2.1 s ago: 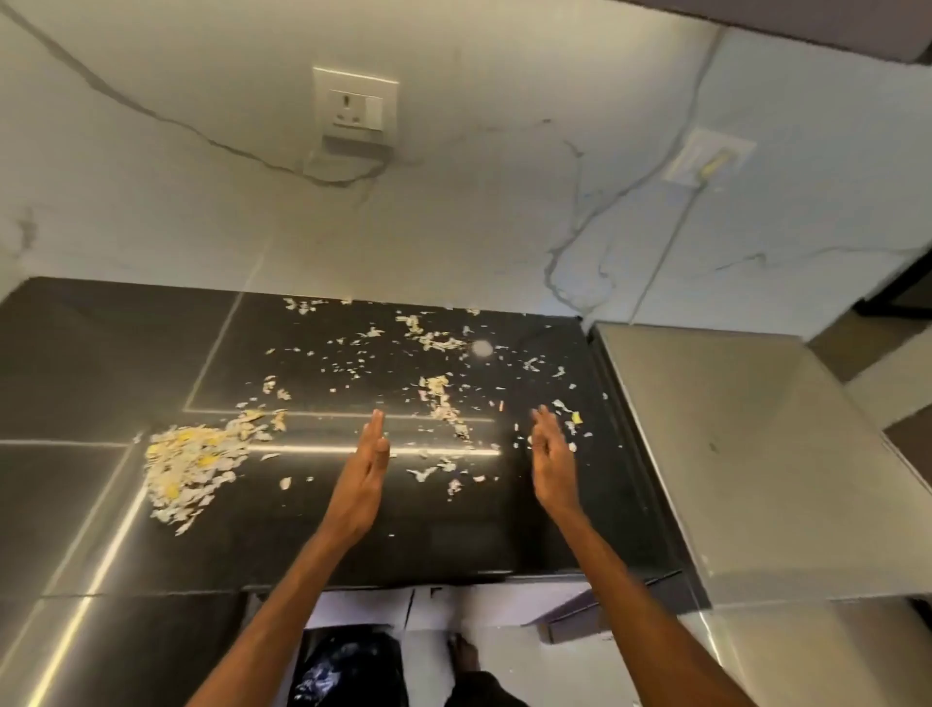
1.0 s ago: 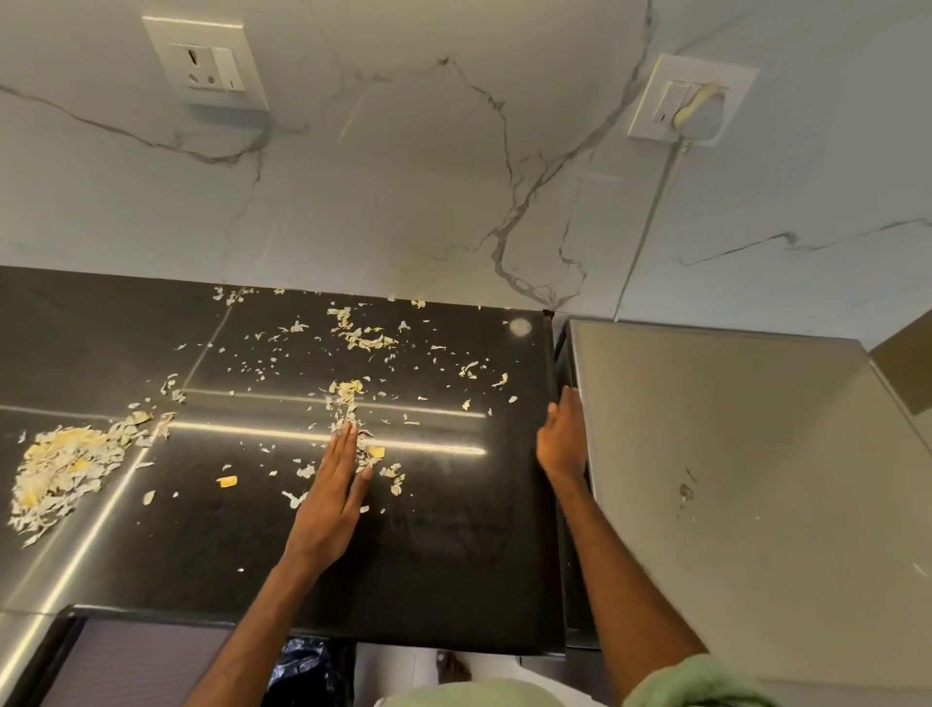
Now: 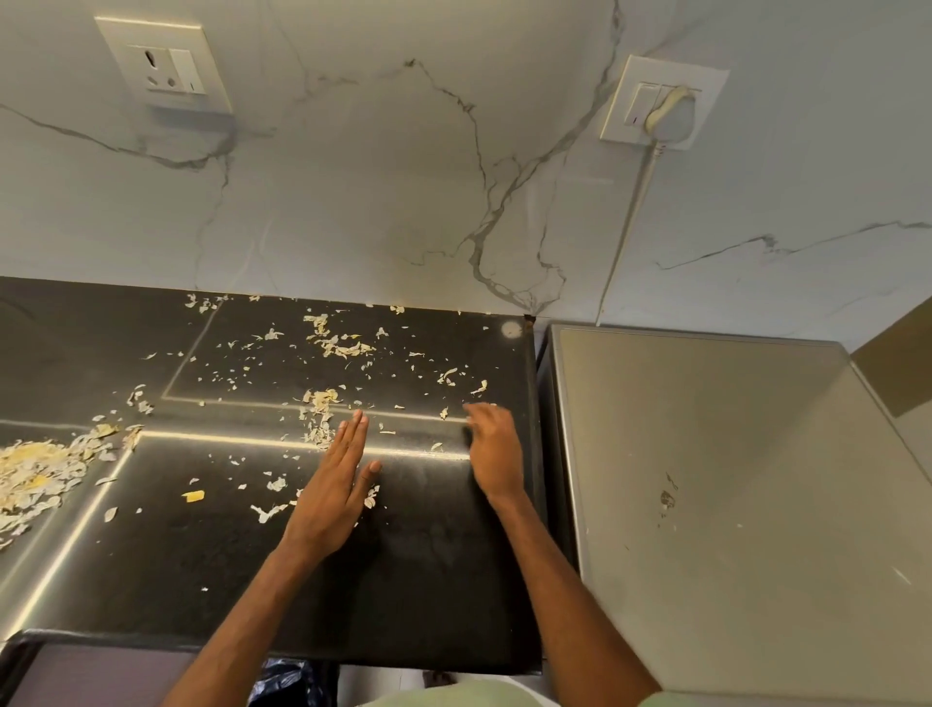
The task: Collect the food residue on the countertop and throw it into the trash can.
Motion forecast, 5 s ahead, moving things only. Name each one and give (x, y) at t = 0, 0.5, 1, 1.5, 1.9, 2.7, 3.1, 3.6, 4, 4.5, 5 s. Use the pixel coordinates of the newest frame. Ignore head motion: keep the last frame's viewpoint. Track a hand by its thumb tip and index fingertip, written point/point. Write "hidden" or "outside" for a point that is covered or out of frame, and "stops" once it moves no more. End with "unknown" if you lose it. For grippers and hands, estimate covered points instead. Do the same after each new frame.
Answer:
left hand: (375, 462)/(364, 416) (363, 460)/(350, 416) (412, 464)/(403, 421) (455, 478)/(452, 430) (430, 468)/(424, 421) (396, 453)/(385, 409) (420, 425)/(406, 382) (407, 397)/(393, 357) (394, 392)/(380, 354) (374, 389)/(361, 351) (361, 386)/(344, 354)
right hand: (476, 426)/(470, 405) (394, 421)/(413, 391) (544, 509)/(541, 490) (541, 574)/(554, 535) (438, 522)/(429, 501) (485, 478)/(522, 452) (485, 435)/(522, 414) (492, 355)/(521, 341) (464, 337)/(495, 317) (453, 329)/(478, 313) (477, 319)/(490, 315)

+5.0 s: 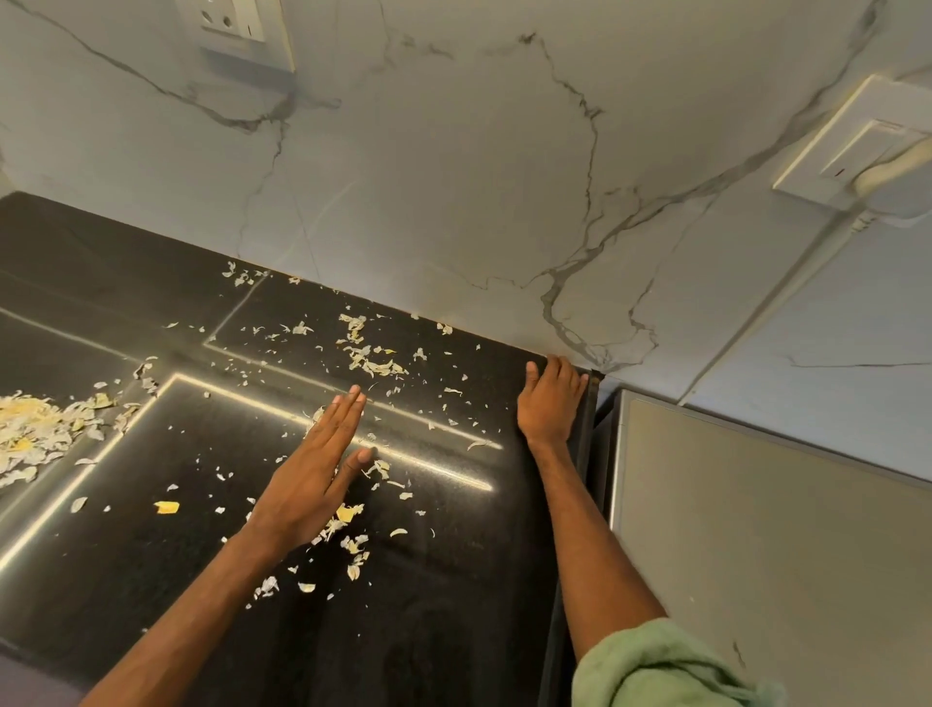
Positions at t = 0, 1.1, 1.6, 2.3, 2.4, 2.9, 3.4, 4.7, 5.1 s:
white and yellow food scraps: (313, 423) (334, 458) (313, 464) (45, 439) (17, 455) (80, 430) (69, 482) (102, 474) (130, 477)
left hand: (367, 450)/(362, 393) (231, 505)/(225, 453) (58, 546)/(57, 490) outside outside outside/(8, 384) outside (24, 429)/(80, 374) (46, 405)/(79, 359)
right hand: (534, 365)/(551, 361) (365, 447)/(395, 408) (388, 505)/(432, 463) (44, 476)/(122, 431) (97, 488)/(183, 445) (35, 464)/(131, 433) (241, 440)/(315, 419) (196, 410)/(244, 372) (318, 354)/(367, 336)

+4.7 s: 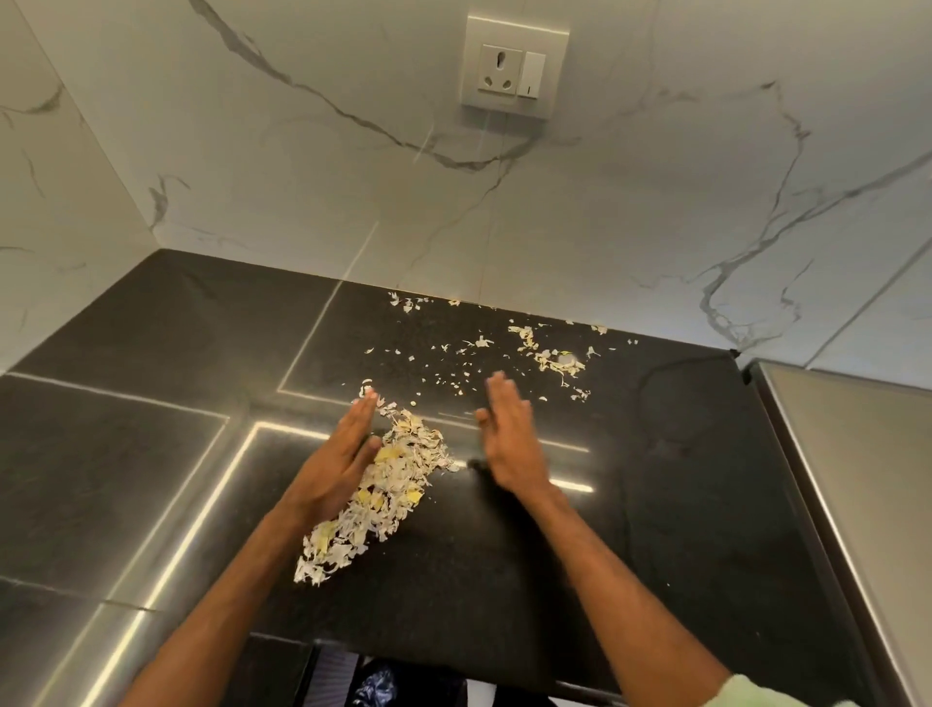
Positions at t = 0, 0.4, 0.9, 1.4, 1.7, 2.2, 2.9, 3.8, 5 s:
white and yellow food scraps: (379, 485) (376, 492) (374, 489) (398, 483) (377, 492) (394, 460) (385, 485) (386, 472) (386, 480)
left hand: (377, 434)/(373, 389) (355, 419)/(344, 381) (417, 383)/(407, 348) (452, 374)/(437, 345) (425, 366)/(409, 336) (371, 367)/(359, 338) (373, 364)/(356, 338) (360, 356)/(338, 333) (364, 357)/(336, 333)
right hand: (479, 408)/(494, 375) (526, 358)/(548, 341) (602, 344)/(597, 339) (558, 331)/(539, 332) (579, 313)/(564, 315) (474, 324)/(453, 329) (438, 302)/(424, 295) (388, 359)/(361, 367) (461, 296)/(444, 299)

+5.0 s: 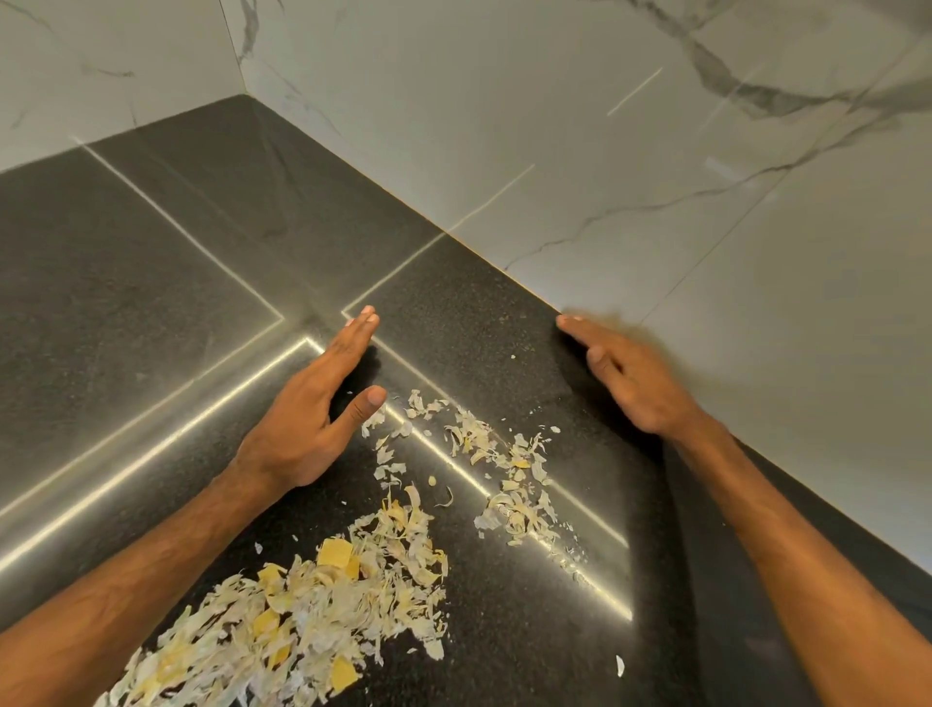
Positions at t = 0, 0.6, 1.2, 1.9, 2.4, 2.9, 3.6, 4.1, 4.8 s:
white and yellow food scraps: (320, 605) (316, 602) (311, 603) (297, 636) (400, 556) (373, 669) (363, 665) stops
left hand: (381, 383)/(368, 312) (385, 387)/(382, 323) (397, 442)/(420, 392) outside/(101, 522) (330, 603)/(321, 500) outside/(341, 535) outside/(525, 628) outside/(474, 626) (136, 536)/(189, 450)
right hand: (594, 338)/(565, 321) (505, 375)/(484, 339) (652, 600)/(633, 518) (604, 586)/(622, 525) (469, 458)/(473, 408) (562, 668)/(528, 572) outside outside outside

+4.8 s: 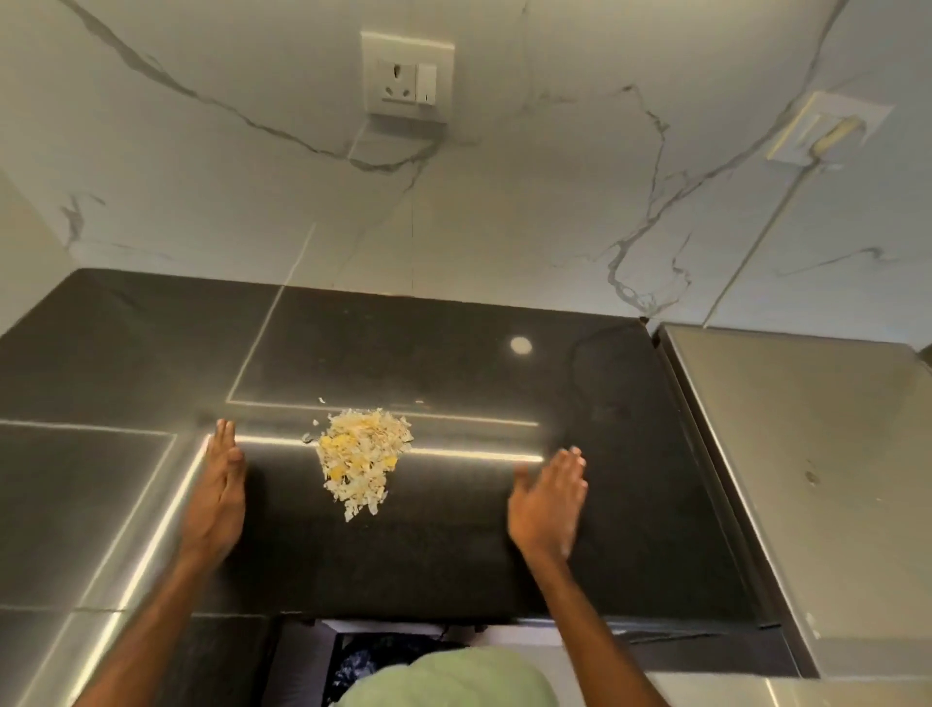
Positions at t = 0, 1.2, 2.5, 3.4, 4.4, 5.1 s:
white and yellow food scraps: (361, 455) (361, 455) (364, 458) (357, 467) (347, 458) (351, 432)
left hand: (235, 451)/(229, 424) (303, 412)/(285, 393) (310, 422)/(284, 405) (336, 420)/(332, 407) (290, 440)/(290, 422) (268, 437)/(313, 406)
right hand: (528, 468)/(568, 466) (456, 323)/(473, 306) (320, 415)/(299, 406) (344, 506)/(371, 436) (340, 463)/(348, 411) (352, 396)/(340, 398)

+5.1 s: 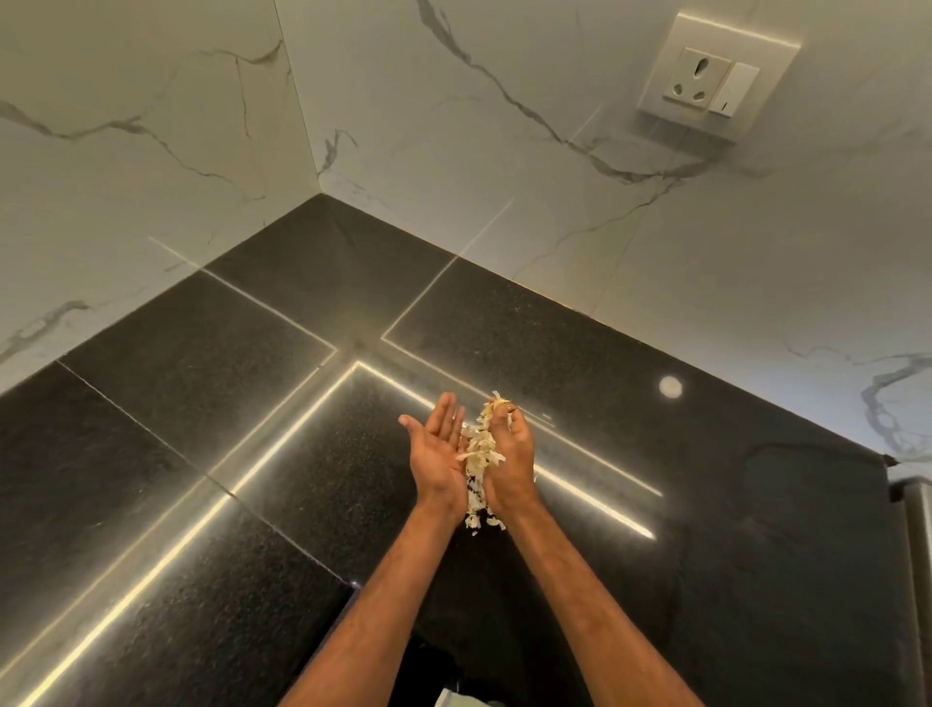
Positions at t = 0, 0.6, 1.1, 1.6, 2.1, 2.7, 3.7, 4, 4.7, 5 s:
white and yellow food scraps: (482, 449) (466, 445) (447, 452) (407, 448) (433, 439) (435, 438) (366, 428) (384, 433) (419, 430) (396, 437)
left hand: (406, 416)/(454, 400) (442, 416)/(478, 410) (410, 410)/(432, 398) (377, 417)/(394, 401) (405, 417)/(423, 399) (407, 418)/(437, 399) (349, 414)/(366, 389) (367, 415)/(383, 392) (397, 395)/(416, 382) (360, 395)/(392, 381)
right hand: (495, 409)/(483, 405) (457, 426)/(447, 413) (516, 450)/(519, 429) (430, 476)/(439, 439) (491, 404)/(470, 402) (479, 423)/(468, 393) (422, 459)/(431, 466) (501, 412)/(503, 421) (450, 394)/(436, 382) (451, 395)/(414, 380)

